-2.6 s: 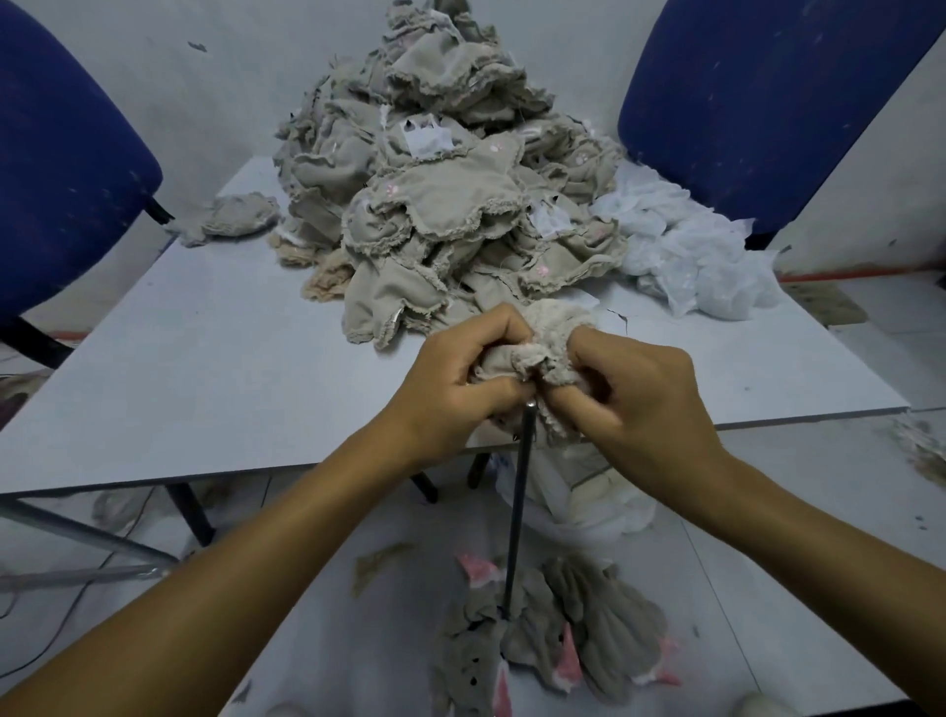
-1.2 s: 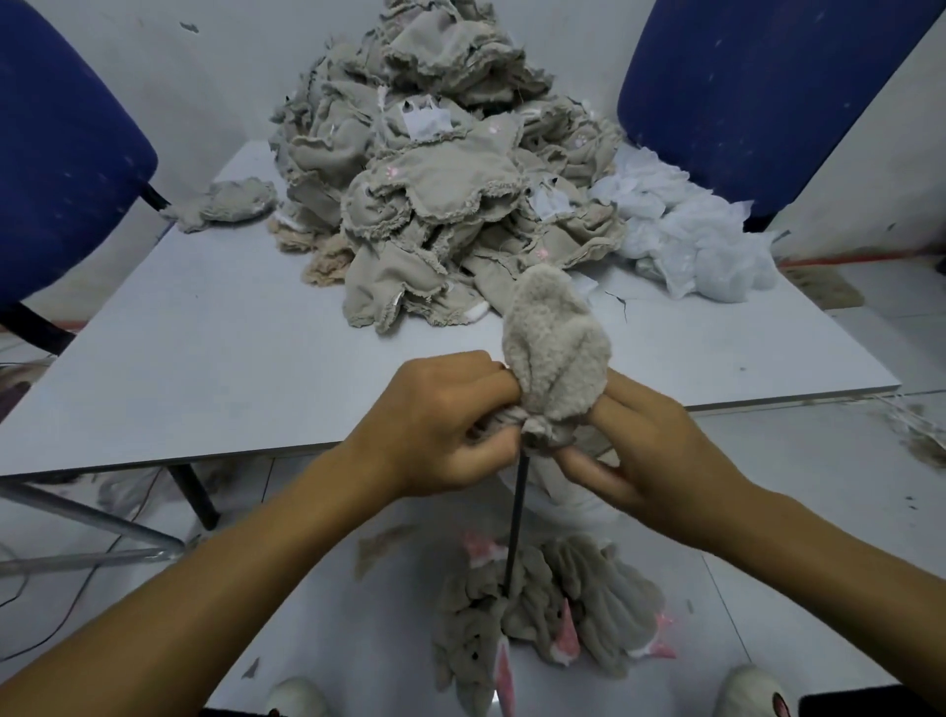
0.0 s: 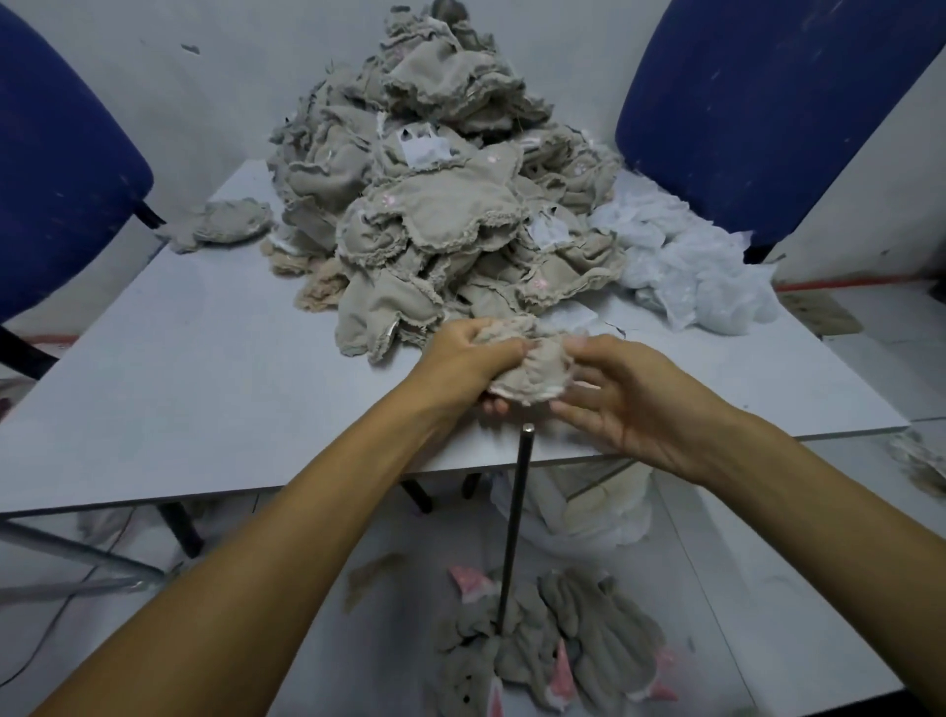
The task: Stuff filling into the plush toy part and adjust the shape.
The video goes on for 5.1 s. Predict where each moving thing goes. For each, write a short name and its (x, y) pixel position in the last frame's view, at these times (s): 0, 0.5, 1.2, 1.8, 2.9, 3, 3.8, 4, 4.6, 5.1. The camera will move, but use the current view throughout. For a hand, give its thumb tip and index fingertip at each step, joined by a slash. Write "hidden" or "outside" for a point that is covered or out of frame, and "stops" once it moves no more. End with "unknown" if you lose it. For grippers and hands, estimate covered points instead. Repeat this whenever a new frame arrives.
gray plush elephant with pink hat: (528, 362) (540, 348) (520, 350) (519, 334) (505, 355) (507, 347) (504, 342) (509, 345) (512, 333) (506, 331)
left hand: (535, 349)/(532, 354) (560, 366)/(536, 367) (533, 362)/(526, 363) (524, 340)/(514, 358) (493, 369)/(486, 374) (496, 367)/(483, 373) (490, 376)/(482, 377) (489, 378)/(478, 376) (496, 385)/(485, 384) (489, 344)/(474, 356)
right hand: (554, 353)/(536, 357) (554, 368)/(560, 380) (538, 354)/(542, 377) (533, 358)/(547, 381) (493, 395)/(509, 401) (486, 393)/(515, 403) (500, 384)/(515, 380) (510, 384)/(514, 385) (515, 381)/(528, 387) (511, 361)/(526, 370)

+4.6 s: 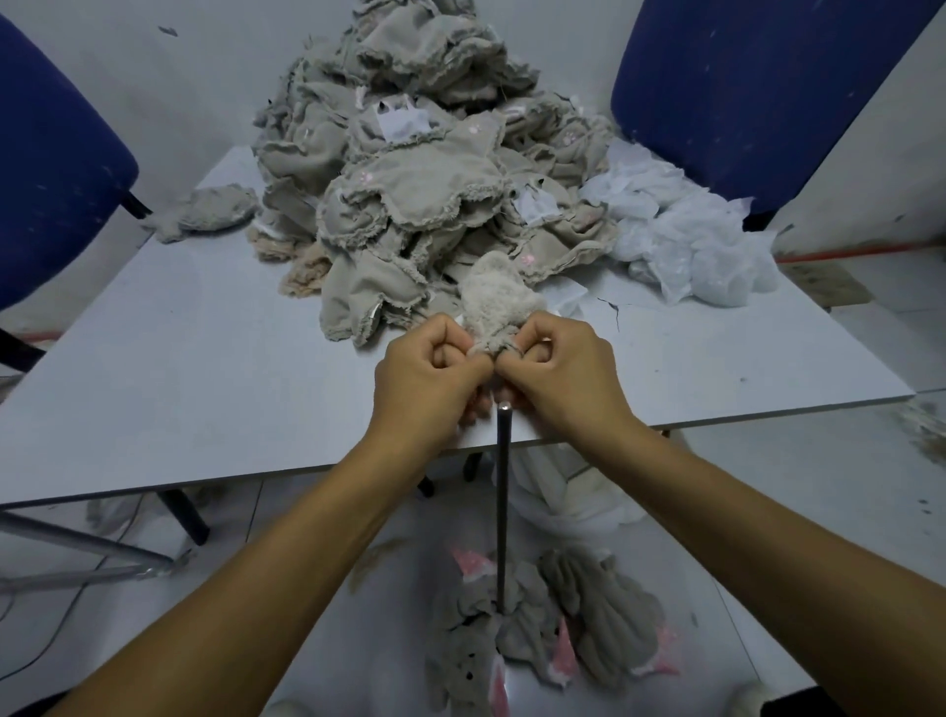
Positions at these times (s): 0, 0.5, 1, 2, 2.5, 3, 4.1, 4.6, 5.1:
gray plush elephant with pink hat: (495, 310) (489, 309) (503, 310) (488, 351) (486, 343) (477, 338) (510, 350) (490, 371) (506, 332)
left hand: (481, 365)/(467, 364) (472, 323)/(457, 335) (515, 360)/(496, 274) (462, 360)/(486, 325) (463, 345)/(485, 316) (417, 336)/(433, 288) (497, 326)/(509, 304) (500, 332)/(503, 297) (487, 295)/(482, 256)
right hand: (500, 360)/(513, 366) (496, 340)/(511, 348) (530, 305)/(528, 308) (531, 333)/(503, 315) (523, 334)/(521, 329) (559, 297)/(570, 283) (560, 314)/(548, 285) (519, 365)/(541, 364) (502, 329)/(512, 307)

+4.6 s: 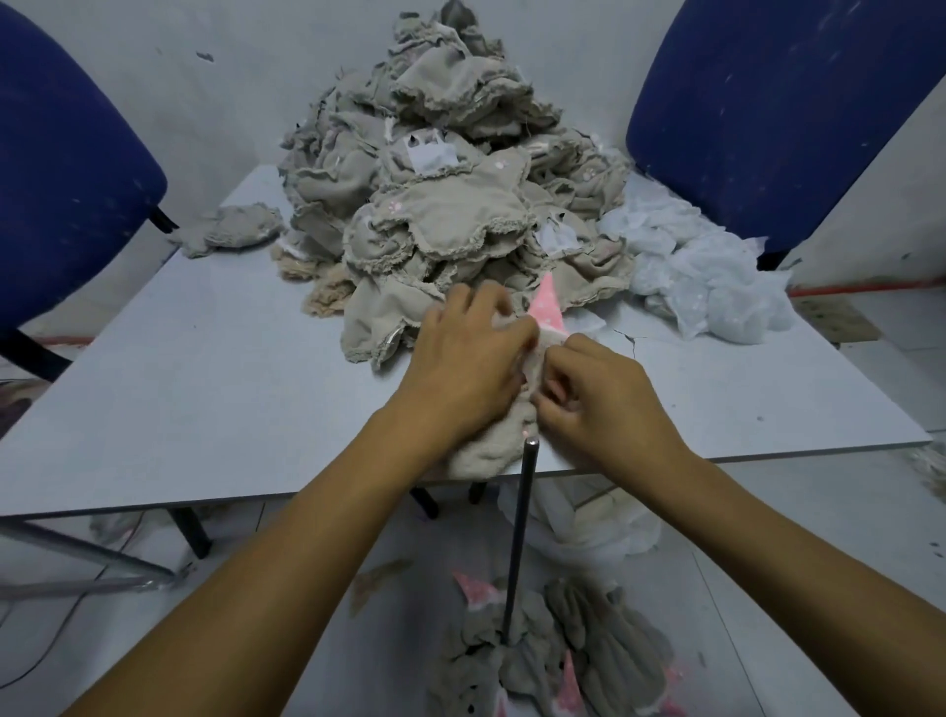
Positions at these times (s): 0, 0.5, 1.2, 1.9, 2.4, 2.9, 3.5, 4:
gray plush elephant with pink hat: (510, 399) (528, 363) (521, 377) (551, 436) (532, 499) (535, 496) (552, 493) (542, 502)
left hand: (520, 361)/(524, 327) (511, 326)/(507, 288) (509, 380)/(498, 380) (529, 471)/(516, 457) (554, 501)/(531, 475) (520, 542)/(519, 481) (566, 491)/(548, 459) (545, 515)/(504, 492)
right hand: (539, 395)/(562, 396) (525, 360)/(534, 337) (541, 382)/(536, 363) (529, 455)/(511, 421) (539, 527)/(538, 453) (537, 506)/(548, 500) (556, 485)/(592, 503) (532, 521)/(552, 516)

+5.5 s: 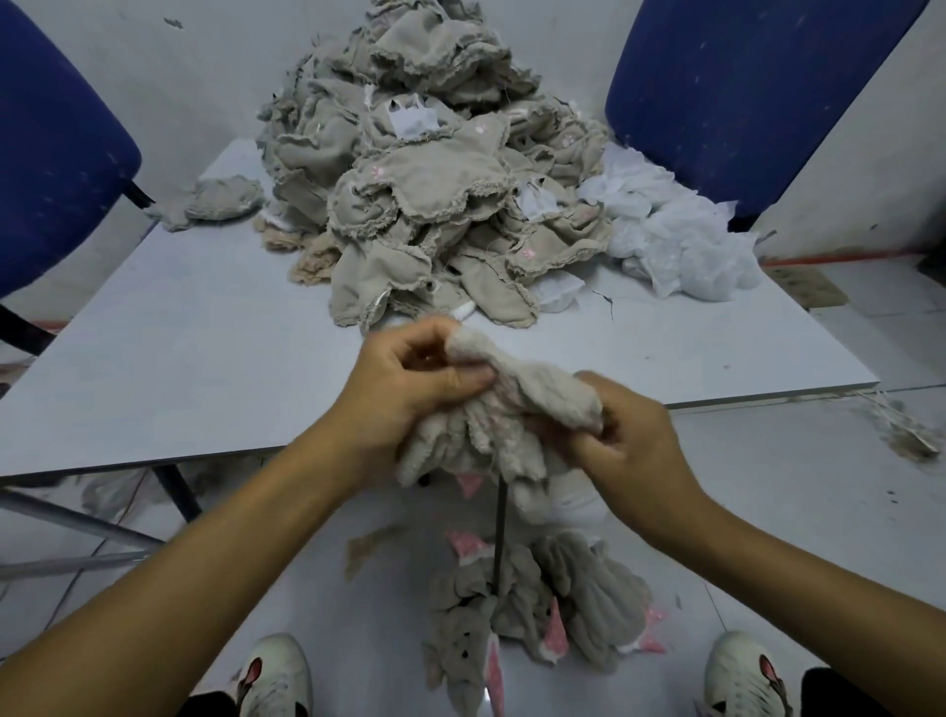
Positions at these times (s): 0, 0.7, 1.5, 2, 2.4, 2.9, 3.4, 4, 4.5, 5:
gray plush elephant with pink hat: (500, 417) (515, 421) (485, 427) (494, 444) (502, 451) (506, 326) (496, 248) (489, 356) (495, 347) (483, 358)
small white filling piece: (556, 290) (556, 290) (556, 290) (556, 290) (556, 290) hidden hidden (546, 299) (545, 250) (509, 315)
left hand: (503, 393)/(488, 368) (503, 433)/(486, 410) (467, 435)/(453, 387) (480, 445)/(491, 434) (475, 448)/(485, 440) (467, 324)/(487, 280) (454, 220)/(474, 205) (464, 339)/(483, 341) (495, 318)/(482, 323) (488, 325)/(484, 329)
right hand: (555, 429)/(548, 428) (529, 407)/(547, 366) (546, 421)/(542, 381) (538, 436)/(543, 429) (530, 447)/(525, 434) (545, 293)/(552, 267) (538, 177)/(548, 154) (560, 312)/(559, 292) (546, 261)/(554, 232) (520, 335)/(512, 263)

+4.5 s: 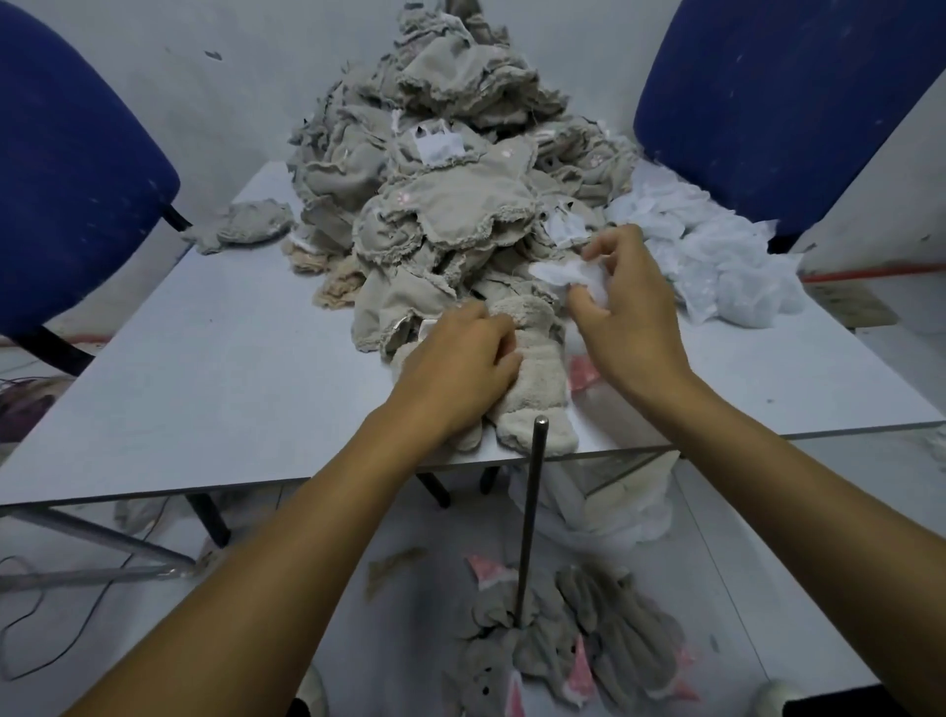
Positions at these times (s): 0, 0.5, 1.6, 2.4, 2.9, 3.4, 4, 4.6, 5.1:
gray plush elephant with pink hat: (520, 377) (507, 387) (482, 384) (512, 406) (510, 389) (510, 391) (515, 385) (523, 383) (527, 378)
small white filling piece: (573, 276) (536, 344) (490, 367) (536, 317) (545, 377) (550, 383) (545, 372) stops
left hand: (520, 347)/(507, 352) (513, 353)/(509, 358) (472, 357)/(487, 356) (520, 357)/(527, 360) (509, 356)/(520, 342) (513, 352)/(526, 344) (511, 346)/(521, 339) (524, 350)/(535, 346) (526, 344)/(542, 337)
right hand: (574, 289)/(583, 259) (546, 366)/(539, 292) (509, 407)/(486, 376) (548, 327)/(525, 285) (532, 385)/(530, 362) (537, 388)/(532, 357) (537, 371)/(521, 337) (540, 366)/(532, 350) (551, 373)/(544, 343)

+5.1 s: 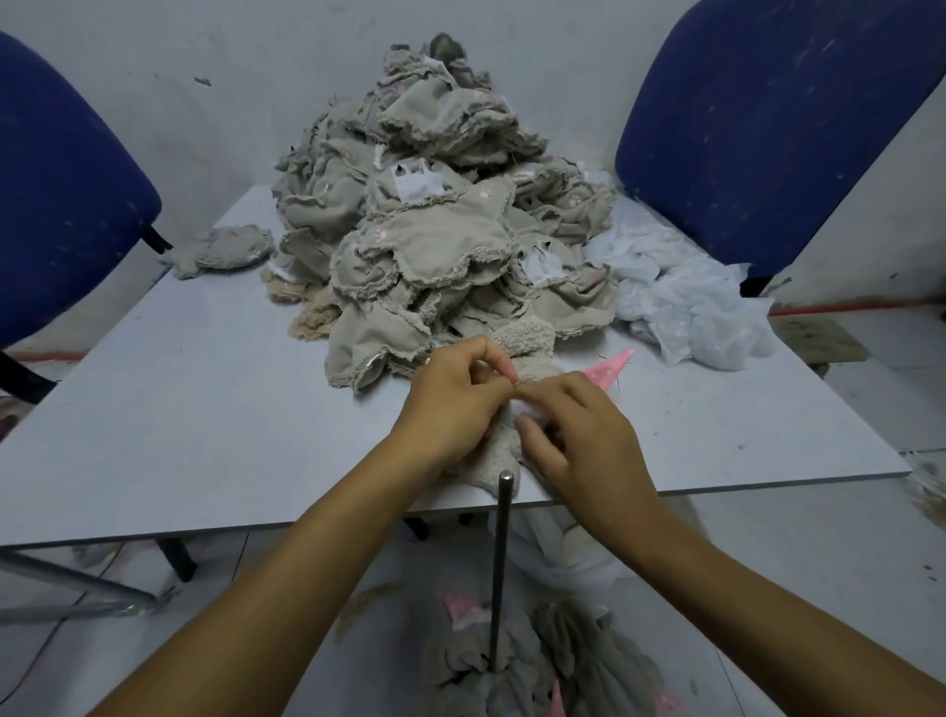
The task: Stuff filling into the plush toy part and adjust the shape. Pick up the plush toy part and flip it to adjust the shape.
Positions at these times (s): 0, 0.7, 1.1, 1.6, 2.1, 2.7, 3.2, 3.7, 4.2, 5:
gray plush elephant with pink hat: (500, 421) (495, 429) (500, 419) (499, 421) (503, 419) (494, 402) (525, 351) (524, 346) (589, 656) (589, 656)
small white filling piece: (525, 412) (506, 415) (511, 417) (506, 420) (511, 416) hidden hidden hidden hidden hidden
inside-out gray plush shell: (491, 309) (491, 309) (491, 309) (491, 309) (491, 309) (491, 309) (491, 309) (491, 309) (491, 309) (501, 356)
left hand: (499, 386)/(514, 381) (491, 388)/(503, 381) (486, 395)/(509, 389) (487, 396)/(505, 395) (496, 388)/(509, 383) (478, 390)/(474, 329) (506, 326)/(497, 253) (524, 308)/(502, 260) (464, 269)/(494, 285) (463, 384)/(484, 319)
right hand: (524, 417)/(518, 385) (523, 419)/(518, 397) (519, 430)/(502, 396) (524, 438)/(502, 403) (534, 433)/(495, 393) (528, 408)/(540, 371) (567, 318)/(593, 231) (572, 299)/(567, 245) (570, 287)/(520, 312) (529, 381)/(524, 384)

